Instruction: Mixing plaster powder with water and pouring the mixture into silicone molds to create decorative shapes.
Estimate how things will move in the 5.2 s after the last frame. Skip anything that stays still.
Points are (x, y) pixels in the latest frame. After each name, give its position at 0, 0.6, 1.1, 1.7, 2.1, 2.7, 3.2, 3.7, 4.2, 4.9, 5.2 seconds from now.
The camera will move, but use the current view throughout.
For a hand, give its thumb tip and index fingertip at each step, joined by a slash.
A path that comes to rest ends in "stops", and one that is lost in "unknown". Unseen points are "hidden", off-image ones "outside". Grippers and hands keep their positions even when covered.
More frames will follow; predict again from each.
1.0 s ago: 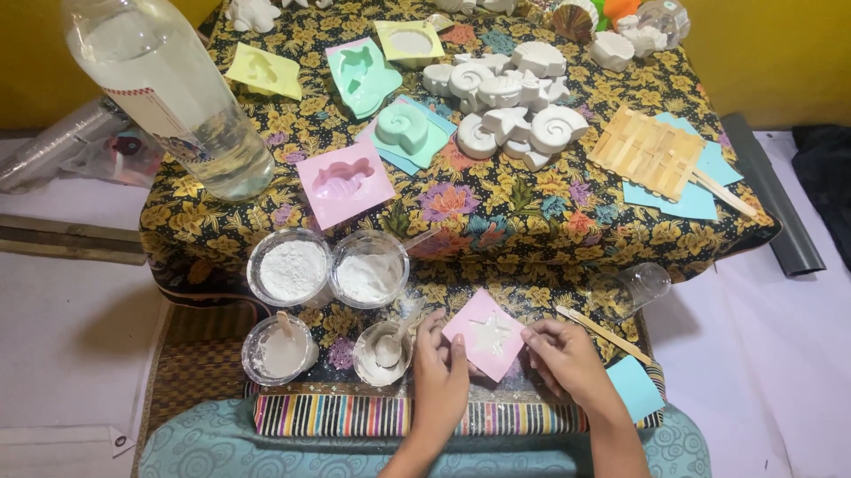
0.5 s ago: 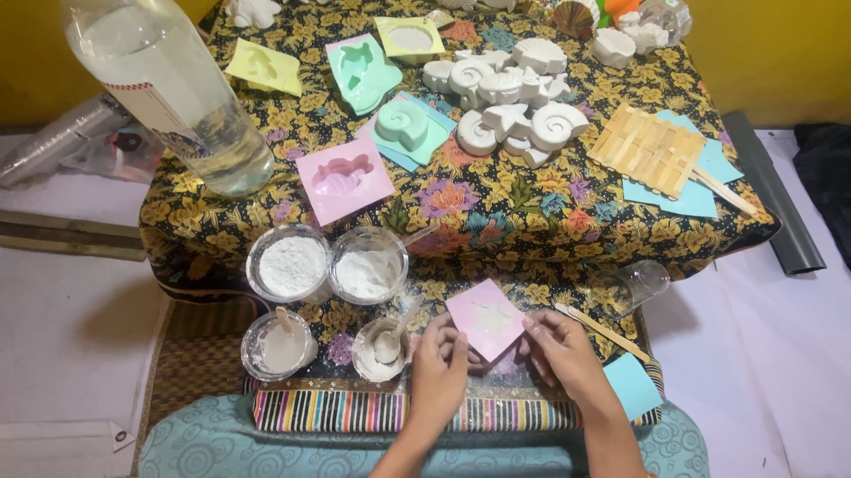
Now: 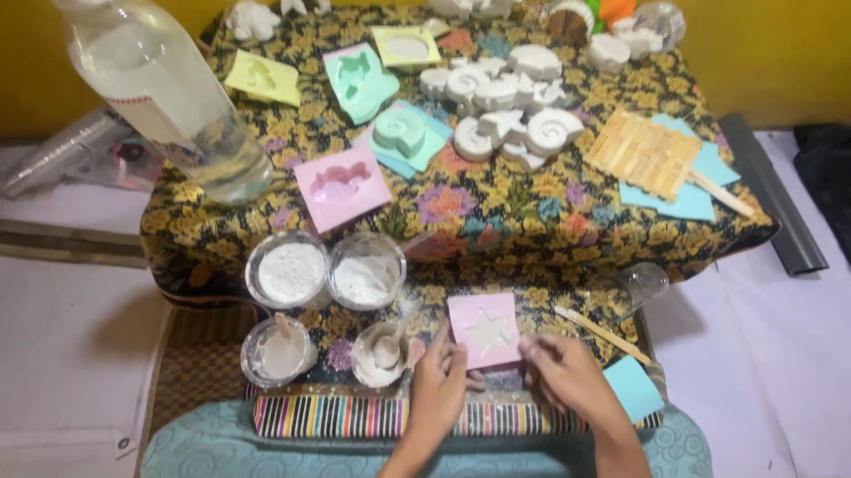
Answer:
pink star silicone mold: (484, 331) (490, 329) (490, 325) (494, 330) (492, 324) (488, 319) (487, 321) (492, 324) (496, 320) stops
left hand: (465, 351)/(448, 315) (469, 350)/(459, 316) (463, 343)/(457, 314) (468, 345)/(462, 319) (471, 352)/(460, 323) (469, 342)/(456, 305) (466, 344)/(459, 314) (465, 335)/(462, 310) (471, 350)/(461, 320) (474, 336)/(474, 336) (472, 339)/(476, 335)
right hand: (525, 345)/(517, 354) (527, 343)/(520, 346) (524, 329)/(520, 333) (529, 333)/(525, 339) (534, 313)/(527, 314) (522, 316)/(516, 322) (523, 328)/(520, 337) (527, 321)/(521, 325) (531, 318)/(526, 322) (535, 318)/(535, 300) (666, 382)/(681, 365)

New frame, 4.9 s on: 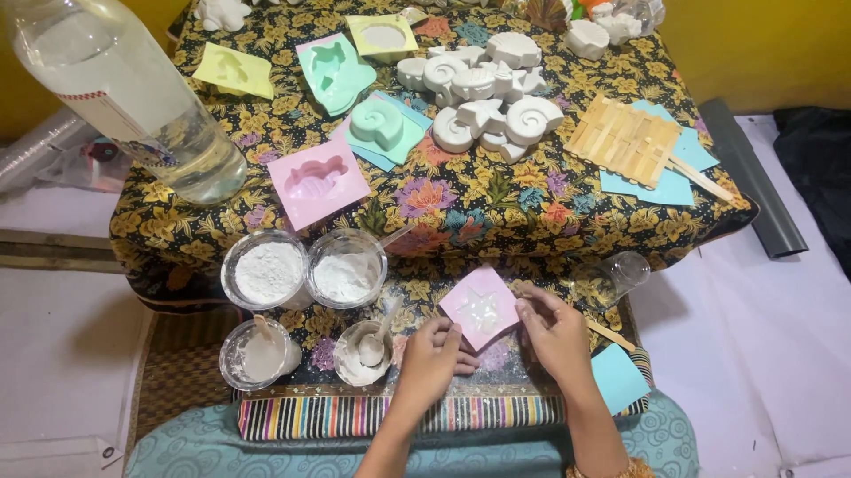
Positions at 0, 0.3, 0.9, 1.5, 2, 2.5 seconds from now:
light blue paper square: (617, 378) (617, 378) (590, 360) (583, 360) stops
right hand: (520, 309)/(519, 290) (649, 366)/(663, 349) (616, 374)/(625, 364) (537, 312)/(541, 295) (512, 305)/(508, 309) (512, 302)/(509, 298)

